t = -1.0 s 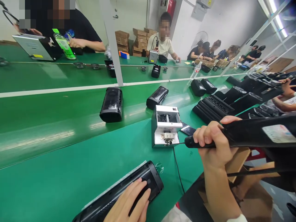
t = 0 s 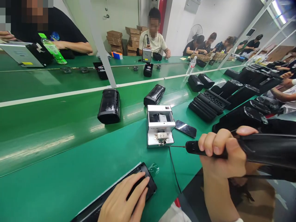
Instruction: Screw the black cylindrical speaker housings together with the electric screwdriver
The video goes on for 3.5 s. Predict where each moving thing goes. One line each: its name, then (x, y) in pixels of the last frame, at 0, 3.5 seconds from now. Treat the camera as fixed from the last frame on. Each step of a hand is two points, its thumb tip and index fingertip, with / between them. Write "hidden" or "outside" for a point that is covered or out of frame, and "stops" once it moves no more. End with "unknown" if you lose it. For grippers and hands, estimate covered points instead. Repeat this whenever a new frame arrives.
black cylindrical speaker housing: (116, 201) (118, 212)
left hand: (143, 182)/(150, 174) outside/(87, 205)

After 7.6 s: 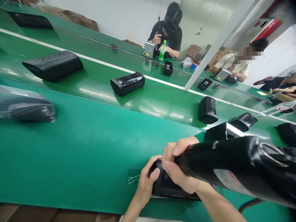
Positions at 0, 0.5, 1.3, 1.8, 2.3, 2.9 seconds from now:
black electric screwdriver: hidden (213, 142) outside outside outside outside
black cylindrical speaker housing: (175, 184) (172, 182) (172, 168) (168, 171) stops
left hand: (157, 167)/(162, 159) (152, 164)/(153, 157) (178, 173)/(197, 164) (192, 176)/(203, 165) (194, 178)/(204, 167) (195, 178)/(204, 166)

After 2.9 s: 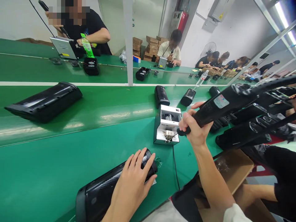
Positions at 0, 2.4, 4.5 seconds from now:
black electric screwdriver: (210, 110) (212, 111) (229, 171)
left hand: (150, 171)/(154, 155) (148, 168)/(151, 150) (144, 171)/(144, 153)
right hand: (182, 113)/(191, 109) (182, 111)/(192, 106) (222, 179)/(223, 131)

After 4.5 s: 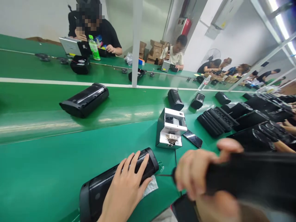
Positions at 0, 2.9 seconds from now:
black electric screwdriver: (245, 178) (219, 217)
left hand: (147, 173)/(148, 155) (112, 192)/(103, 180)
right hand: (239, 185)/(238, 138) (179, 196)/(193, 135)

